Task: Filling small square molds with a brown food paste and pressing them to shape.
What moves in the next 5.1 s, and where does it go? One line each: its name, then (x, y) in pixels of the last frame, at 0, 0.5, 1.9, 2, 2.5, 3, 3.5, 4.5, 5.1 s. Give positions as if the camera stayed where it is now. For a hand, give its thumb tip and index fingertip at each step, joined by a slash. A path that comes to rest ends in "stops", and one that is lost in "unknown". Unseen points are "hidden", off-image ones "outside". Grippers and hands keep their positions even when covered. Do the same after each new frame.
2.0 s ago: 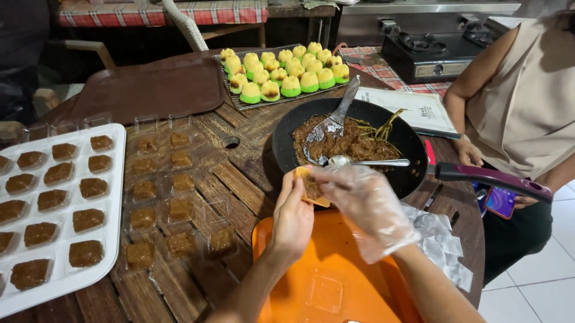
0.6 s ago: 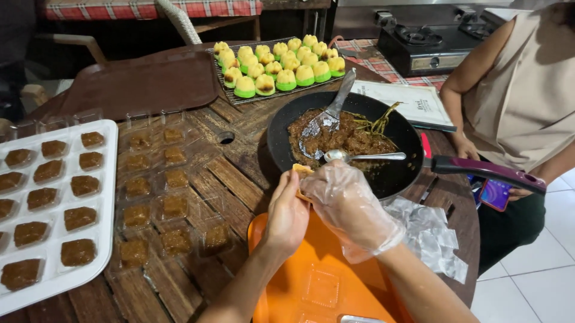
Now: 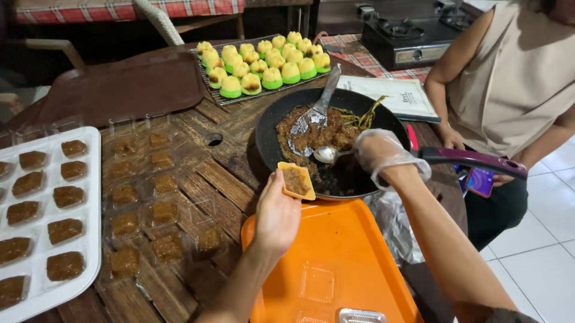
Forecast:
metal spoon: (340, 154) (339, 155) (353, 132) stops
right hand: (359, 155)/(363, 157) (360, 154)/(357, 155) (334, 167)/(337, 169) (330, 171)/(333, 170) (329, 188)/(333, 181) (348, 195)/(351, 190) (342, 163)/(335, 173) (322, 177)/(310, 176) (326, 192)/(329, 190)

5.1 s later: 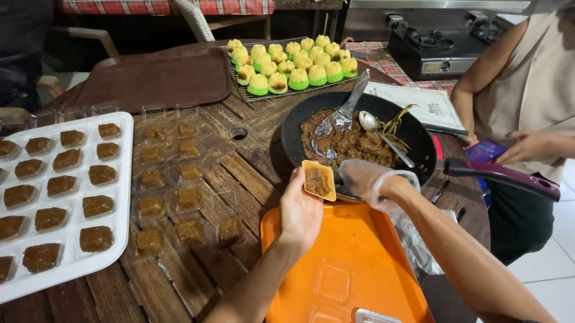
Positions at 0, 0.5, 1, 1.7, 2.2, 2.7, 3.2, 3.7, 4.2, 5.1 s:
left hand: (299, 170)/(303, 170) (302, 169)/(307, 169) (307, 170)/(315, 164) (302, 167)/(310, 160) (306, 169)/(315, 159) (305, 169)/(317, 163) (304, 172)/(313, 166) (297, 166)/(309, 158) (298, 167)/(309, 161) (301, 162)/(305, 167)
right hand: (346, 193)/(349, 192) (348, 180)/(341, 181) (327, 178)/(317, 169) (337, 188)/(327, 177) (334, 181)/(319, 172) (335, 190)/(331, 182) (330, 187)/(320, 179) (342, 179)/(313, 163) (347, 183)/(313, 168) (344, 199)/(311, 166)

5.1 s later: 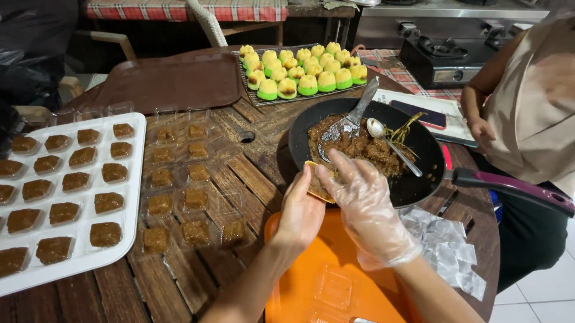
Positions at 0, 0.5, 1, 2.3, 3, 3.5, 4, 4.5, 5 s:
left hand: (310, 166)/(314, 171) (301, 163)/(307, 168) (301, 164)/(317, 162) (303, 168)/(315, 164) (300, 165)/(317, 163) (298, 169)/(312, 168) stops
right hand: (352, 205)/(320, 171) (363, 192)/(322, 180) (359, 199)/(311, 181) (362, 196)/(318, 169) (361, 188)/(315, 178) (365, 194)/(350, 190) (346, 195)/(348, 195) (353, 199)/(353, 197) (368, 207)/(356, 208)

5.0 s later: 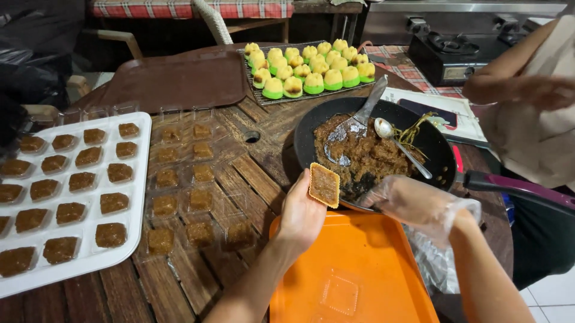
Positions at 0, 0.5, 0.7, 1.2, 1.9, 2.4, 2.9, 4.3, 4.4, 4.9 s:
right hand: (377, 210)/(364, 211) (386, 213)/(369, 206) (385, 211)/(372, 210) (381, 186)/(373, 176) (377, 171)/(366, 159) (326, 178)/(319, 163) (331, 180)/(322, 170) (322, 203)/(313, 161) (332, 205)/(316, 164) (322, 225)/(307, 178)

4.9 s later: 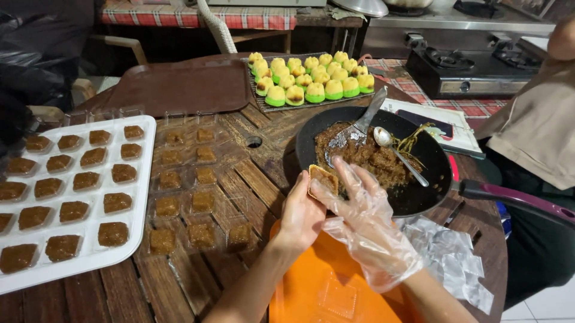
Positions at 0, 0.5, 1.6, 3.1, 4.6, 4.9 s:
left hand: (308, 173)/(315, 181) (309, 168)/(320, 168) (307, 164)/(319, 169) (310, 169)/(316, 179) stops
right hand: (324, 226)/(311, 181) (338, 209)/(327, 167) (346, 225)/(321, 191) (331, 220)/(320, 174) (330, 227)/(313, 179) (326, 228)/(314, 186)

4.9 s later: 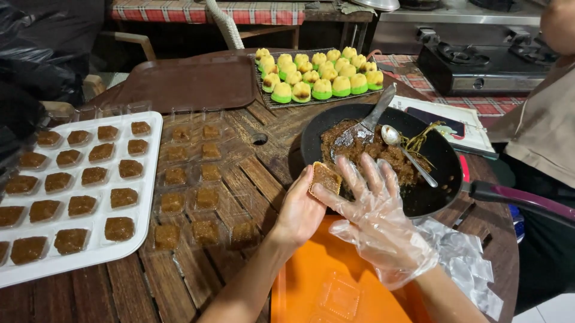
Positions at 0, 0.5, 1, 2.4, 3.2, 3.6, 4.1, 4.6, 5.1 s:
small orange square mold: (325, 181) (324, 188) (327, 187) (321, 182) (330, 185) (322, 179) (325, 182) (331, 186) (369, 185)
left hand: (313, 168)/(318, 176) (313, 171)/(326, 168) (313, 169)/(322, 165) (303, 171)/(311, 169) (312, 171)/(321, 170) (310, 169)/(318, 171) (309, 166)/(313, 172) (317, 168)/(322, 175) (350, 167)/(356, 160)
right hand: (329, 229)/(317, 187) (327, 211)/(322, 166) (345, 215)/(329, 165) (344, 223)/(332, 169) (345, 218)/(327, 164) (328, 230)/(318, 174) (352, 228)/(328, 178) (357, 219)/(345, 179) (397, 191)/(363, 168)

